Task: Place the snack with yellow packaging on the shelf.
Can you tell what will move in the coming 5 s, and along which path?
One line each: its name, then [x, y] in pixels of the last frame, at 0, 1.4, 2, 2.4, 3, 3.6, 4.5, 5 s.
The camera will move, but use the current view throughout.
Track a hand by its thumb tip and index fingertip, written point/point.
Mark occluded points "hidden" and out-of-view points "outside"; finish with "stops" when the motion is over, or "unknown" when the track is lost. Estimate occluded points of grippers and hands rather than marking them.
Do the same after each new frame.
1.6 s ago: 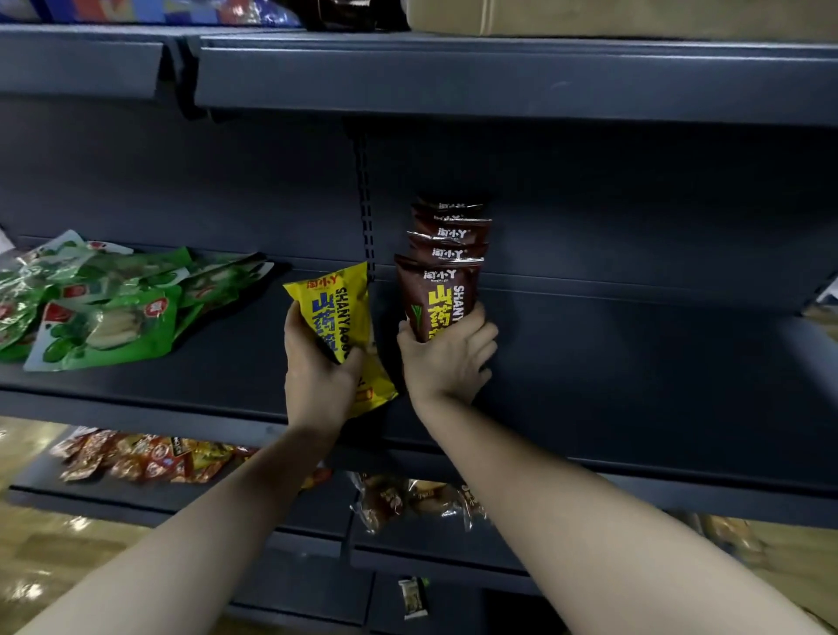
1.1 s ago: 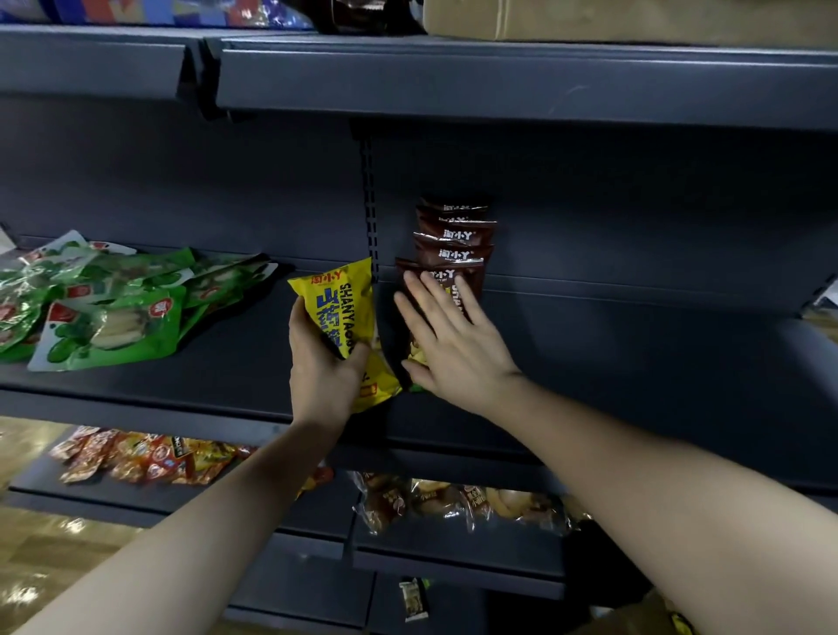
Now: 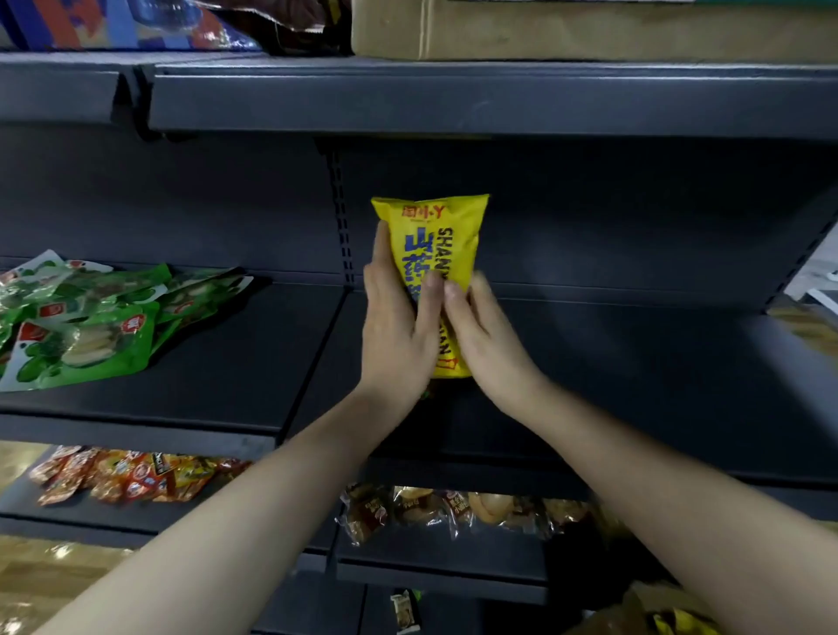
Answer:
brown snack bag: hidden [406, 328] [406, 328] [406, 328] [425, 329] stops
yellow snack bag: [432, 281] [486, 252] [486, 255] stops
left hand: [435, 268]/[386, 220] [489, 297]/[466, 264] [506, 308]/[505, 279] [471, 277]/[472, 244] [385, 292]/[405, 293] [372, 294]/[369, 304] [795, 632]/[768, 629] outside
right hand: [438, 285]/[428, 279] [483, 272]/[488, 280] [507, 288]/[515, 290] [471, 275]/[459, 283] [404, 349]/[415, 299] [410, 339]/[422, 320] outside outside

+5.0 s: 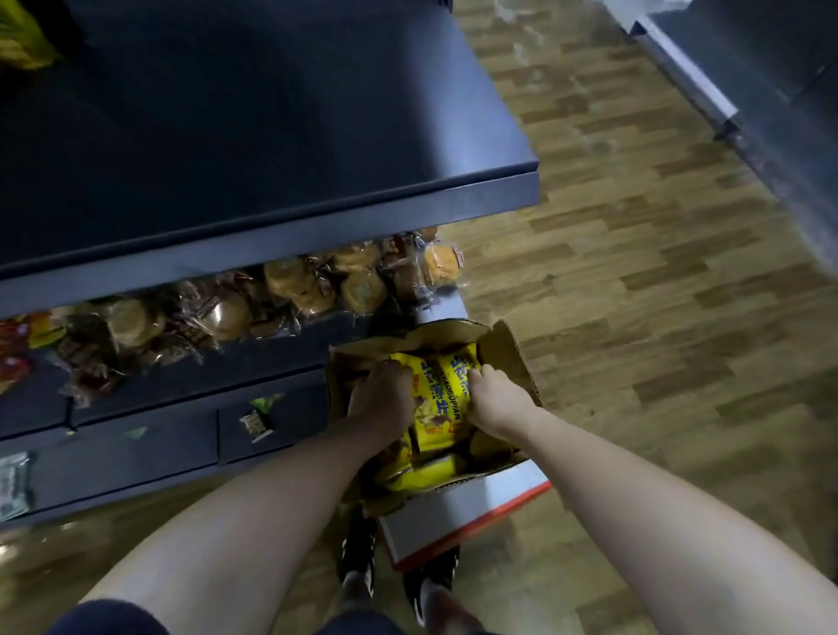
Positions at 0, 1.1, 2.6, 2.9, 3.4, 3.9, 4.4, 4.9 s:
yellow snack bag: [429, 403] [428, 396] [31, 215] outside outside outside outside outside
yellow snack bag: [463, 382] [458, 378] [276, 240] [77, 80] outside outside outside outside
left hand: [412, 394]/[405, 380] [440, 394]/[400, 359] [87, 230]/outside outside outside outside outside [57, 71]/outside
right hand: [475, 401]/[477, 386] [445, 395]/[472, 363] [271, 257]/[263, 204] [64, 87]/[84, 82] outside outside outside outside

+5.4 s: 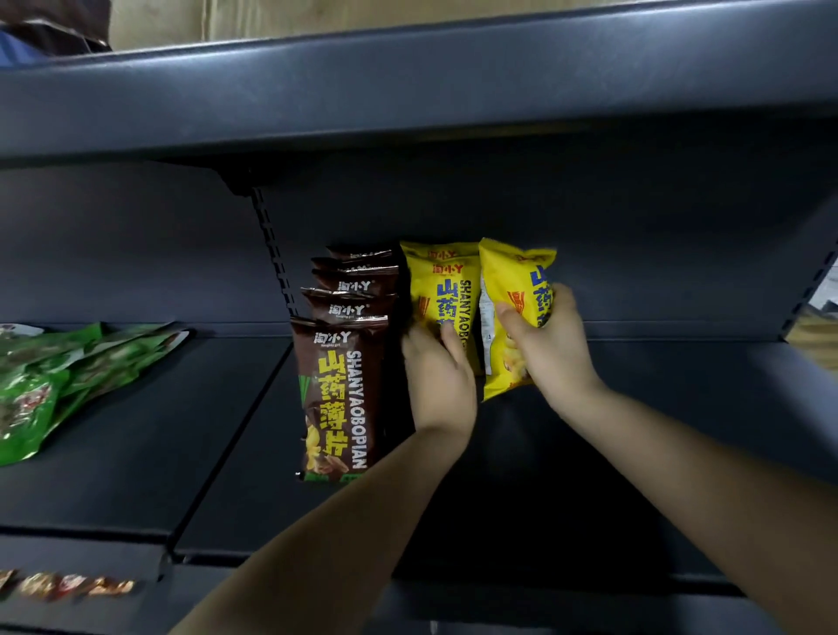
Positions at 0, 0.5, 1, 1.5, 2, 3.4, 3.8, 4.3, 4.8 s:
yellow snack bag: [445, 308] [445, 264] stops
yellow snack bag: [515, 316] [473, 336] [456, 330] [443, 323] [449, 327] [480, 379] stops
left hand: [443, 321]/[420, 317] [484, 302]/[472, 299] [472, 329]/[450, 324] [480, 360]/[413, 307] [481, 390]/[426, 323] [716, 634]/[718, 598] outside outside outside
right hand: [499, 298]/[525, 284] [473, 340]/[492, 303] [449, 353]/[455, 345] [442, 341]/[465, 320] [426, 342]/[451, 307] [777, 597]/[755, 599] outside outside outside

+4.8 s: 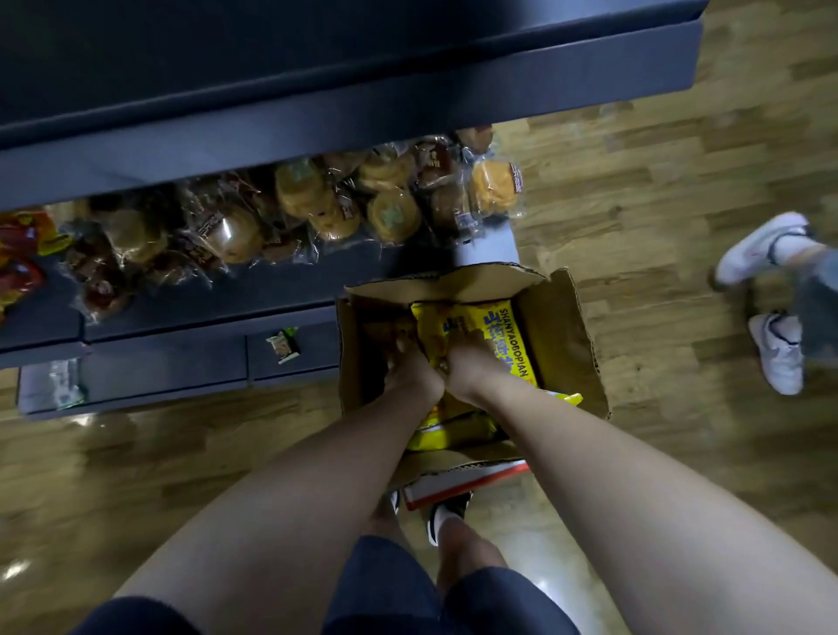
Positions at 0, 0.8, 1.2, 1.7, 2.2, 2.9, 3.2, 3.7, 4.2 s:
yellow snack bag: [409, 373] [414, 361] [414, 367] [418, 367] [397, 356] outside hidden outside outside
yellow snack bag: [448, 347] [457, 341] [465, 350] [477, 343] [481, 337] [274, 293] outside outside outside
left hand: [443, 366]/[393, 333] [446, 357]/[385, 328] [441, 373]/[399, 360] [444, 364]/[383, 348] [433, 334]/[384, 316] [80, 291]/outside outside outside outside
right hand: [435, 366]/[452, 335] [449, 353]/[487, 322] [452, 358]/[491, 332] [448, 342]/[496, 321] [458, 316]/[484, 300] [193, 298]/[231, 224] outside outside outside

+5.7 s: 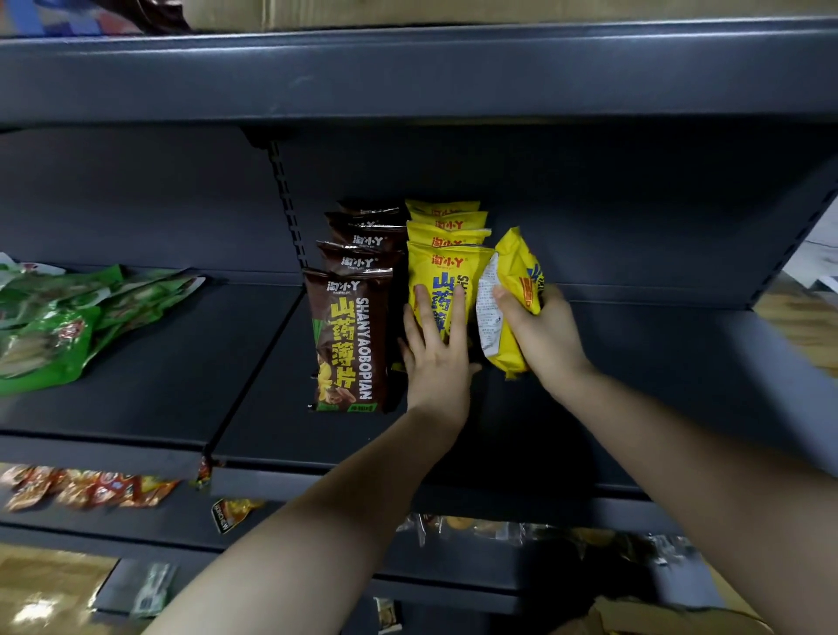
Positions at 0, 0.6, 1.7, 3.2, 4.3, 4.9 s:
brown snack bag: [350, 342] [350, 342] [350, 342] [350, 342] [356, 331] [361, 325]
yellow snack bag: [446, 301] [450, 255] stops
yellow snack bag: [509, 302] [484, 343] [447, 325] [437, 301] [436, 330] [438, 326]
left hand: [482, 360]/[456, 284] [489, 286]/[466, 279] [483, 398]/[401, 328] [463, 358]/[408, 312] [389, 362]/[321, 321] [403, 371]/[318, 306]
right hand: [494, 284]/[510, 283] [459, 340]/[488, 324] [437, 341]/[466, 343] [420, 318]/[430, 272] [411, 374]/[457, 302] [418, 367]/[445, 314]

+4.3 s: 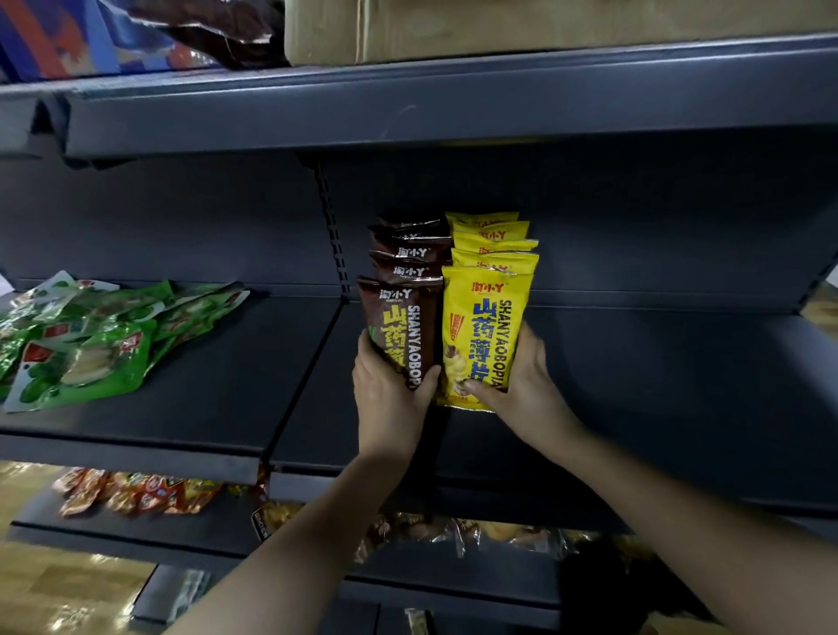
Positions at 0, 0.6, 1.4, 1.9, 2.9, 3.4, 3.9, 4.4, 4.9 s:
left hand: [436, 370]/[369, 331] [450, 379]/[366, 316] [421, 377]/[363, 356] [655, 585]/[644, 550] outside outside outside outside outside
right hand: [458, 382]/[501, 311] [465, 375]/[489, 322] [529, 386]/[529, 373] [732, 537]/[721, 562] outside outside outside outside outside

